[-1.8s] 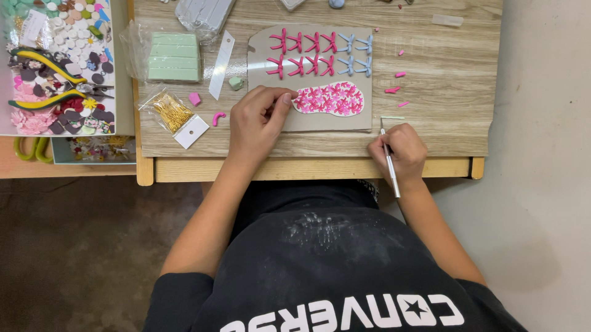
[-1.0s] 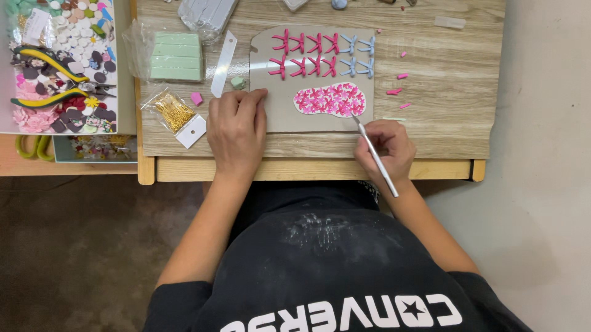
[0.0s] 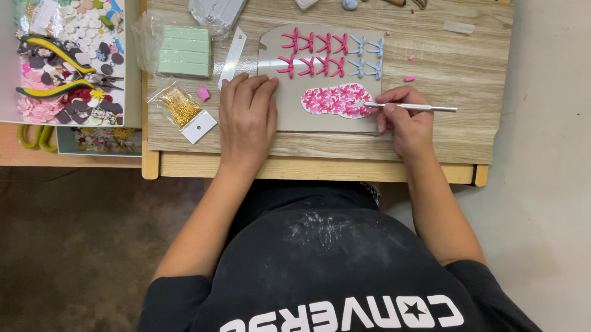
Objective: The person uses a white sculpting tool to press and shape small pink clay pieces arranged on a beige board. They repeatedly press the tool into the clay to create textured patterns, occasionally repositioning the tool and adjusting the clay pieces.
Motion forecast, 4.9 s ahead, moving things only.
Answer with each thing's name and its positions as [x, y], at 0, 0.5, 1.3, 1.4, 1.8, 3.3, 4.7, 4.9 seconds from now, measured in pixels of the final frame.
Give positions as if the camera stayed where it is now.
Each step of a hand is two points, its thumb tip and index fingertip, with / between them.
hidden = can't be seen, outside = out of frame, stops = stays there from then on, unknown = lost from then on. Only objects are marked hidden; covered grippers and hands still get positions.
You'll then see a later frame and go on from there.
silver craft knife: [405, 106] [398, 98] [396, 97] [397, 97] [435, 133] [402, 163] [370, 160] [355, 157]
right hand: [385, 104]/[381, 99] [377, 102]/[377, 96] [374, 101]/[374, 95] [376, 101]/[376, 96] [409, 121]/[425, 118] [394, 142]/[399, 151] [359, 136]/[366, 141] [349, 134]/[354, 143]

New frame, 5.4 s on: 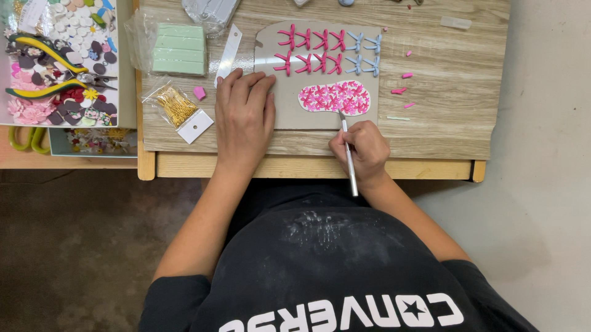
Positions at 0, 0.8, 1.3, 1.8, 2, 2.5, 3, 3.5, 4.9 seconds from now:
silver craft knife: [348, 153] [357, 156] [410, 161] [401, 161] [401, 160] [398, 159] [413, 153] [437, 99] [419, 79]
right hand: [344, 130]/[346, 140] [347, 131]/[351, 139] [397, 136]/[406, 145] [390, 136]/[395, 145] [391, 136]/[395, 144] [388, 136]/[393, 144] [397, 130]/[407, 133] [410, 98]/[412, 90] [391, 90]/[411, 78]

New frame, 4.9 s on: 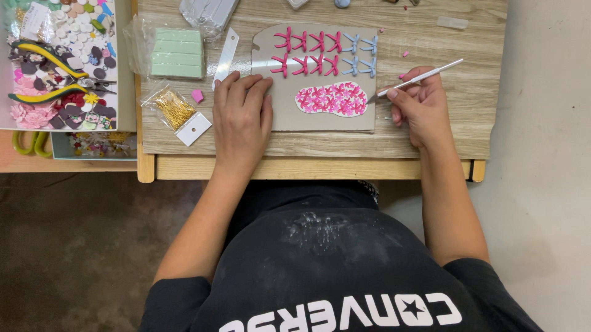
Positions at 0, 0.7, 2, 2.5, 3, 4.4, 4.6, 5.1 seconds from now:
silver craft knife: [416, 79] [424, 146] [396, 160] [422, 129] [412, 80] [412, 79] [448, 88] [410, 157]
right hand: [388, 91]/[408, 79] [400, 130]/[418, 126] [387, 136]/[392, 146] [396, 114]/[406, 108] [384, 90]/[406, 76] [384, 90]/[407, 76] [420, 89]/[445, 83] [395, 135]/[408, 141]

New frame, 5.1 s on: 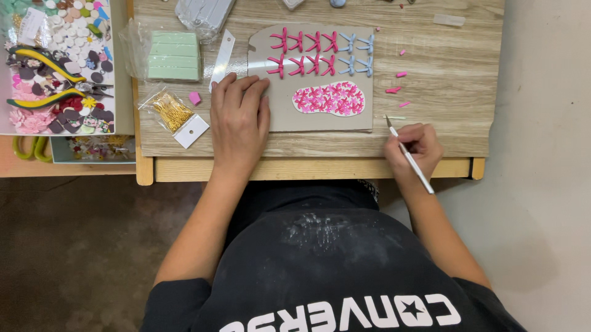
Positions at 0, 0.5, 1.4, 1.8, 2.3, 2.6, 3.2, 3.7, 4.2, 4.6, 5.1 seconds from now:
silver craft knife: [409, 156] [400, 157] [406, 150] [407, 117] [362, 141] [359, 140] [355, 139] [393, 149] [409, 158] [400, 159] [391, 159]
right hand: [394, 134]/[406, 140] [389, 136]/[395, 143] [389, 128]/[399, 126] [379, 98]/[391, 92] [356, 120]/[361, 131] [355, 119]/[359, 131] [354, 118]/[357, 130] [382, 118]/[388, 125] [395, 134]/[405, 143] [388, 135]/[394, 144] [386, 137]/[391, 146]

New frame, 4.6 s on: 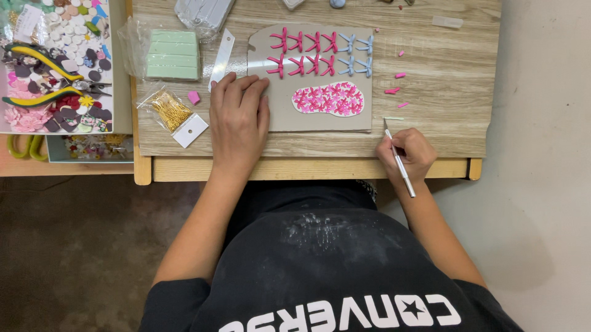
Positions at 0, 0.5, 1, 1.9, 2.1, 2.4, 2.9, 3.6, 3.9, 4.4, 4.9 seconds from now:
silver craft knife: [398, 160] [390, 159] [416, 121] [396, 76] [396, 76] [396, 77] [405, 71] [418, 155] [401, 159] stops
right hand: [386, 135]/[393, 145] [385, 138]/[390, 147] [386, 109]/[393, 102] [369, 89]/[386, 76] [367, 88]/[385, 76] [368, 88]/[385, 77] [376, 84]/[392, 75] [396, 133]/[409, 140] [388, 135]/[394, 144] stops

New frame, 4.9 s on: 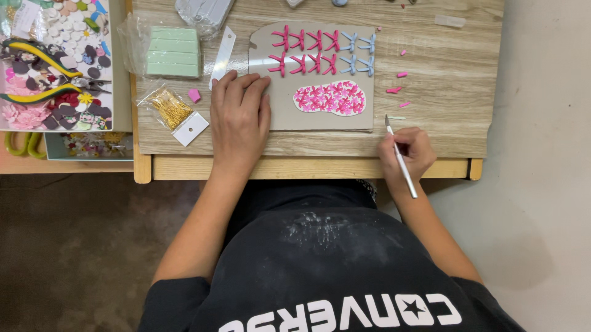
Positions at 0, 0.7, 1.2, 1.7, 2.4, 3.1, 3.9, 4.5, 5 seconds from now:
silver craft knife: [400, 158] [351, 148] [346, 151] [346, 143] [336, 142] [333, 142] [385, 139] [403, 152] [398, 158]
right hand: [390, 134]/[395, 140] [333, 129]/[341, 135] [333, 133]/[338, 137] [330, 126]/[335, 131] [321, 125]/[326, 129] [320, 125]/[324, 129] [369, 121]/[381, 116] [387, 130]/[394, 137] [389, 134]/[394, 144]

